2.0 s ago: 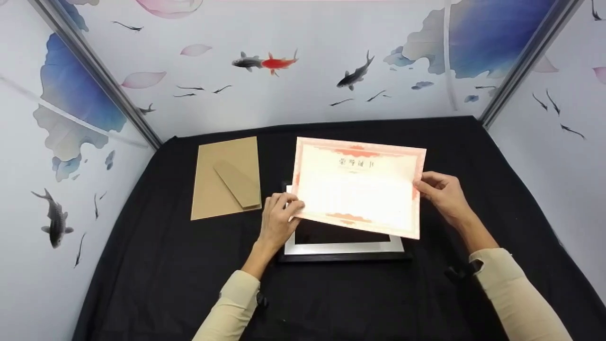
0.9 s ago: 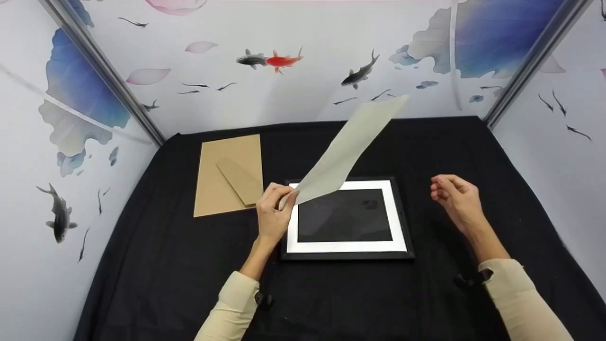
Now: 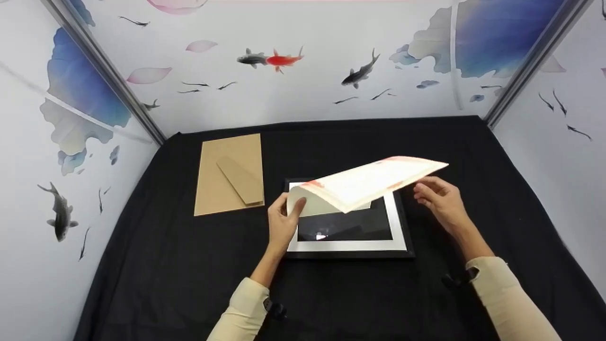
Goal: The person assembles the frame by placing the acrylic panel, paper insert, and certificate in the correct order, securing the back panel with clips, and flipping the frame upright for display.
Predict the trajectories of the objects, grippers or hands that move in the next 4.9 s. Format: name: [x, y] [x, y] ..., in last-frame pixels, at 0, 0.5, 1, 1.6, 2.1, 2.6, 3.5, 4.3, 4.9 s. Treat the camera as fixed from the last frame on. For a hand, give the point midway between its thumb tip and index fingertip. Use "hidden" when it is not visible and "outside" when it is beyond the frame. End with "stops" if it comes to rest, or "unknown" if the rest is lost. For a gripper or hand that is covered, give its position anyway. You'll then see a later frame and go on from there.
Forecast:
red-bordered certificate with white back: [365, 182] [342, 180] [331, 154] [342, 157] [348, 160] [376, 177] [340, 176] [335, 186] [340, 196]
left hand: [308, 200] [309, 201] [310, 204] [319, 205] [306, 201] [283, 185] [295, 150] [287, 171] [293, 189]
right hand: [421, 186] [429, 189] [412, 184] [385, 185] [393, 184] [407, 184] [392, 190] [415, 179] [402, 191]

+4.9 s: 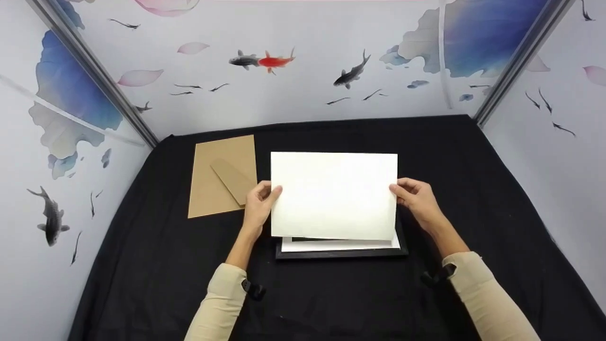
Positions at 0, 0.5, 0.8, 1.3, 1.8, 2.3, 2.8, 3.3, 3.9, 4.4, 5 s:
red-bordered certificate with white back: [333, 195] [335, 196] [338, 208] [339, 214] stops
left hand: [286, 189] [291, 189] [293, 199] [293, 207] [286, 219] [286, 219] [285, 218] [280, 214] [248, 210] [242, 204] [246, 201]
right hand: [394, 189] [390, 185] [389, 196] [392, 206] [397, 218] stops

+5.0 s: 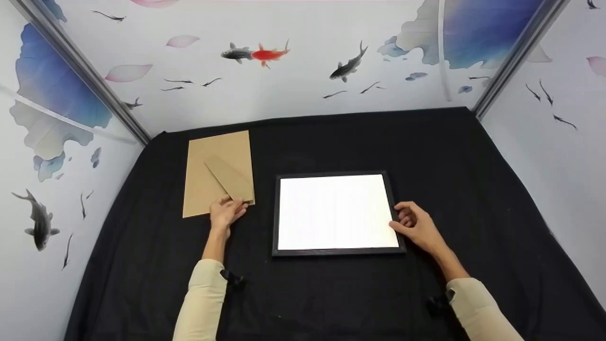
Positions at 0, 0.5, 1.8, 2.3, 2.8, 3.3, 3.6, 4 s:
brown back panel with stand: [219, 172] [220, 172] [196, 115] [208, 108] [219, 111] [266, 126] [300, 137] [316, 140]
left hand: [241, 199] [242, 199] [229, 181] [229, 182] [232, 184] [253, 192] [271, 198] [276, 200]
right hand: [397, 218] [397, 217] [397, 218] [397, 218] [400, 209] [392, 152] [373, 142] [378, 156]

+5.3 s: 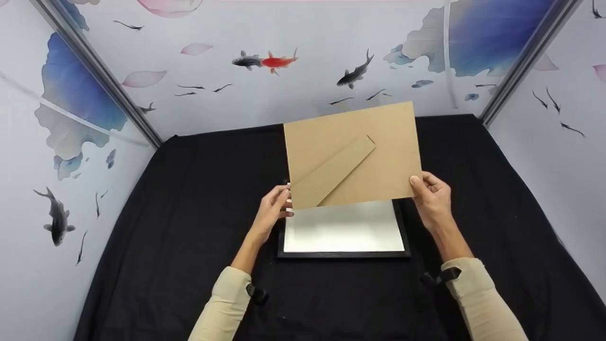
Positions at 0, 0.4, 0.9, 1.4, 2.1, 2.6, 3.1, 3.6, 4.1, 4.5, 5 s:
brown back panel with stand: [352, 157] [347, 170] [342, 188] [340, 206] [342, 214] [342, 214] [341, 214] [341, 215] [342, 214] [341, 209] [340, 204]
black picture frame: [342, 224] [342, 224] [342, 224] [342, 224] [342, 224] [342, 224] [342, 224] [342, 224] [342, 213] [341, 208] [340, 205]
left hand: [297, 191] [296, 197] [291, 207] [291, 225] [293, 232] [293, 231] [292, 229] [289, 219] [288, 216] [288, 211] [287, 207]
right hand: [414, 178] [407, 191] [402, 213] [403, 225] [403, 232] [402, 232] [401, 230] [404, 228] [405, 221] [403, 214] [398, 203]

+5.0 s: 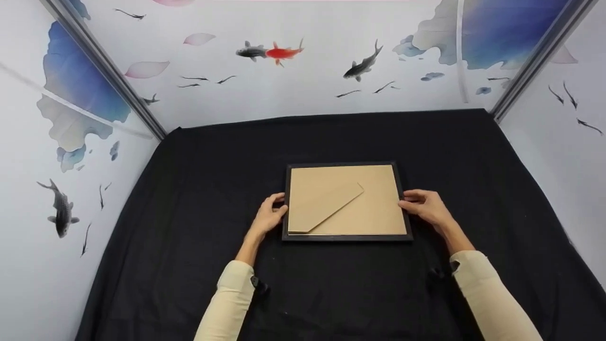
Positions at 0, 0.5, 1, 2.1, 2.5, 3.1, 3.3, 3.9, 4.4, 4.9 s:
left hand: [291, 202] [291, 201] [291, 203] [295, 216] [295, 215] [295, 215] [294, 215] stops
right hand: [404, 200] [404, 200] [405, 201] [405, 214] stops

